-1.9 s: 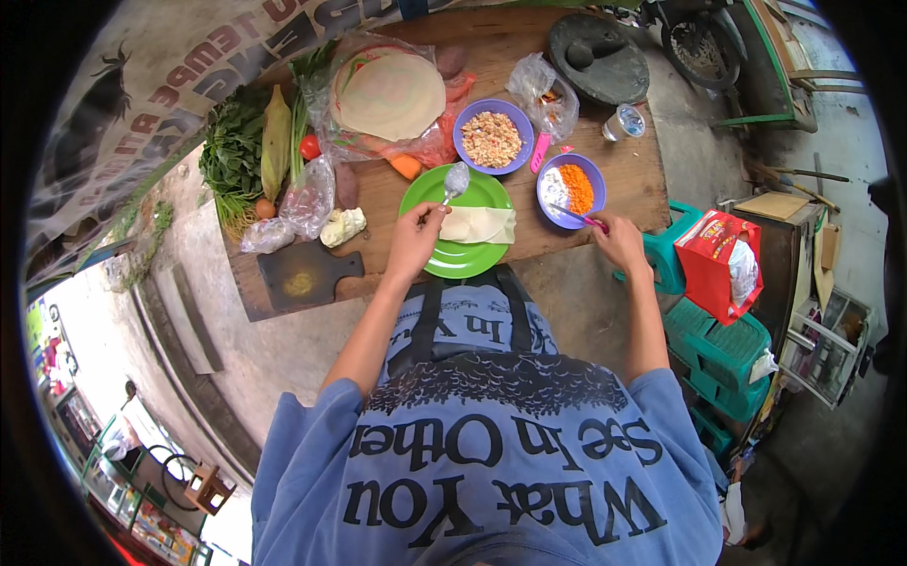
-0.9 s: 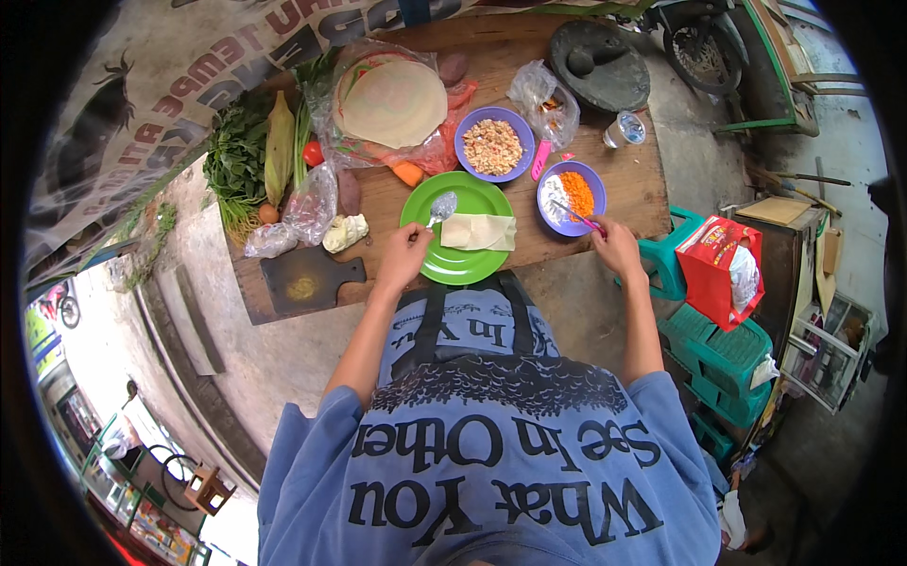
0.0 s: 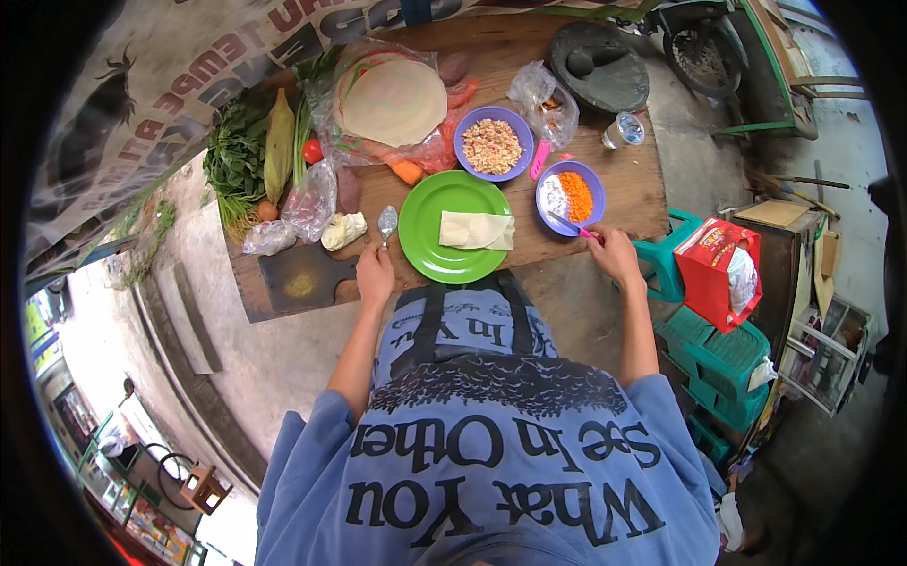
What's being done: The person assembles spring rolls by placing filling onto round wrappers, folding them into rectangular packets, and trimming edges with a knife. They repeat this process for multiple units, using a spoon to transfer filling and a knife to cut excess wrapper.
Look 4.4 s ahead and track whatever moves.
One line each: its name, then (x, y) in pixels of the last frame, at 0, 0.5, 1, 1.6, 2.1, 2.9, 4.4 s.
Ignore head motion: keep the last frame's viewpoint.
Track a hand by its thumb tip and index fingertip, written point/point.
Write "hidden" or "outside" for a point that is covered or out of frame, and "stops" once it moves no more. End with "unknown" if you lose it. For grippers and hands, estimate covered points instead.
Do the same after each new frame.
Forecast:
knife with pink handle: (578, 229) (580, 226) (581, 226) (578, 230) (586, 232) (522, 249) (501, 256)
left hand: (381, 247)/(382, 245) (387, 248)/(377, 238) (390, 251)/(378, 241) (414, 248)/(405, 250) (457, 239)/(459, 213) (459, 244)/(462, 215) (461, 246)/(462, 214)
right hand: (592, 237)/(589, 227) (590, 239)/(587, 229) (588, 238)/(586, 226) (591, 240)/(581, 233) (594, 243)/(587, 238) (537, 264)/(532, 254) (514, 268)/(510, 252)

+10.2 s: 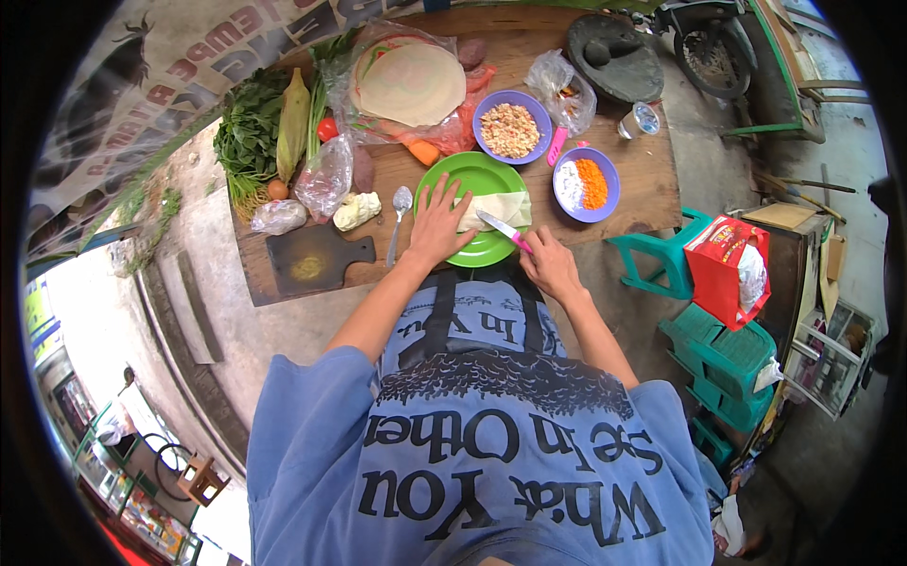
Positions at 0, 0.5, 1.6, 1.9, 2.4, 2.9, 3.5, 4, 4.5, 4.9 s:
knife with pink handle: (513, 235) (520, 228) (517, 205) (522, 208) (566, 223) (550, 211) stops
left hand: (474, 232)/(469, 193) (472, 233)/(469, 192) (472, 234)/(470, 193) (469, 231)/(467, 193) (469, 231)/(467, 194) (471, 230)/(465, 193) (471, 230)/(466, 192) (472, 230)/(467, 192) (475, 199)/(470, 197) (473, 195)/(470, 194)
right hand: (524, 254)/(525, 241) (535, 245)/(529, 232) (534, 206)/(523, 201) (537, 208)/(526, 201) (560, 251)/(563, 237) (515, 217)/(531, 211) (487, 225)/(493, 216) (479, 237)/(485, 207) (477, 242)/(480, 209) (490, 231)/(490, 208)

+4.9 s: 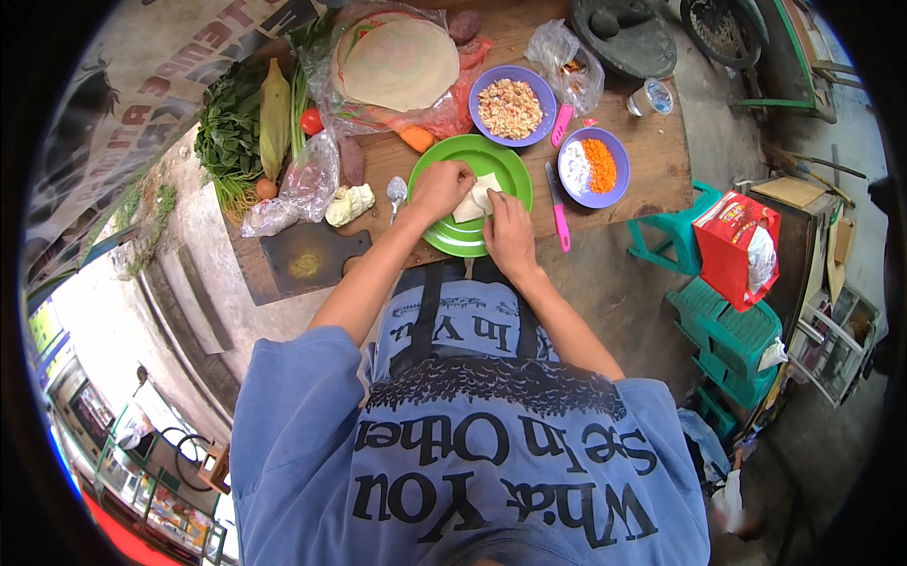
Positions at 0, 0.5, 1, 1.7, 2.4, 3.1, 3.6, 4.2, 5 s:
folded spring roll packet: (476, 197) (475, 196) (475, 197) (477, 197) (479, 197) (456, 203) (468, 191) stops
left hand: (473, 179)/(469, 178) (469, 176)/(468, 175) (467, 179)/(465, 177) (468, 191)/(470, 175) (471, 236)/(476, 190) (430, 181)/(466, 203) (434, 170)/(465, 172) (436, 159)/(452, 166) (444, 172)/(461, 172)
right hand: (492, 218)/(491, 195) (487, 214)/(484, 198) (486, 227)/(479, 217) (483, 208)/(484, 181) (491, 195)/(493, 171) (469, 213)/(469, 198) (476, 222)/(475, 204) (491, 187)/(491, 177) (488, 191)/(487, 180)

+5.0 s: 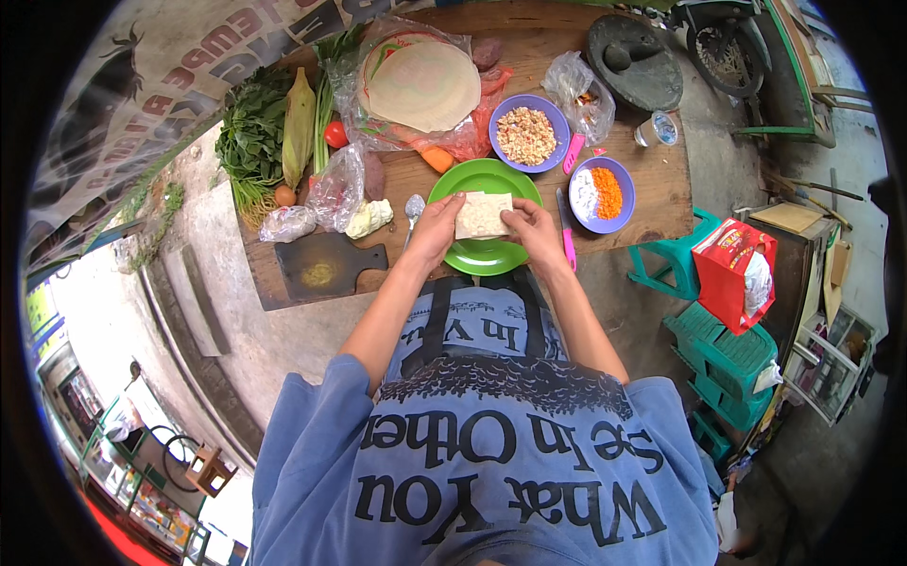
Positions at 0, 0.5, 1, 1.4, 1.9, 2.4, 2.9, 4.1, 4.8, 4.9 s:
green plate: (485, 216) (485, 216) (485, 216) (485, 216) (485, 216) (483, 214) (483, 221) (526, 25) stops
folded spring roll packet: (483, 215) (484, 204) (482, 187) (480, 188) (478, 187) (478, 187) (476, 194) (532, 9) stops
dark cutting board: (320, 266) (320, 266) (320, 266) (320, 266) (320, 266) (320, 267) (319, 266) (494, 233) (476, 227) (475, 226)
left hand: (462, 193)/(477, 194) (466, 186)/(464, 183) (463, 182)/(460, 163) (457, 192)/(455, 170) (449, 219)/(444, 211) (368, 273)/(359, 242) (370, 271)/(363, 244) (560, 253)/(565, 227) (493, 238)/(486, 215) (442, 240)/(427, 222)
right hand: (502, 213)/(501, 203) (500, 206)/(503, 196) (503, 197)/(509, 179) (501, 199)/(505, 177) (518, 211)/(520, 212) (530, 245)/(541, 233) (524, 253)/(529, 231) (537, 47)/(537, 46) (550, 66)/(550, 68) (532, 125)/(534, 115)

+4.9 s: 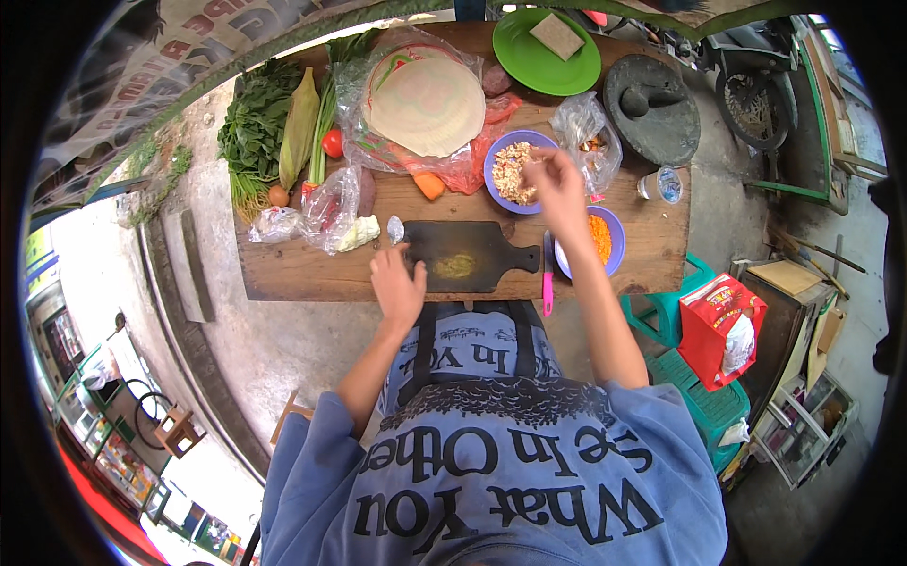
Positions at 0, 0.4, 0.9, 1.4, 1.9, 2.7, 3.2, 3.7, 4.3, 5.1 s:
metal spoon: (393, 241) (388, 248) (349, 264) (343, 268) (324, 259) stops
dark cutting board: (458, 256) (455, 256) (436, 261) stops
left hand: (424, 264)/(411, 245) (385, 262)/(377, 260) (334, 273)/(328, 271) (348, 274)/(343, 271) (381, 278)/(377, 271) (408, 146)/(411, 142) stops
right hand: (529, 168)/(534, 155) (514, 273)/(509, 238) (494, 269)/(493, 243) (510, 207)/(513, 202) (426, 139)/(432, 138) (429, 143)/(427, 133) (418, 155)/(420, 150) (417, 156)/(421, 152) (416, 150)/(418, 145) (419, 137)/(426, 134)

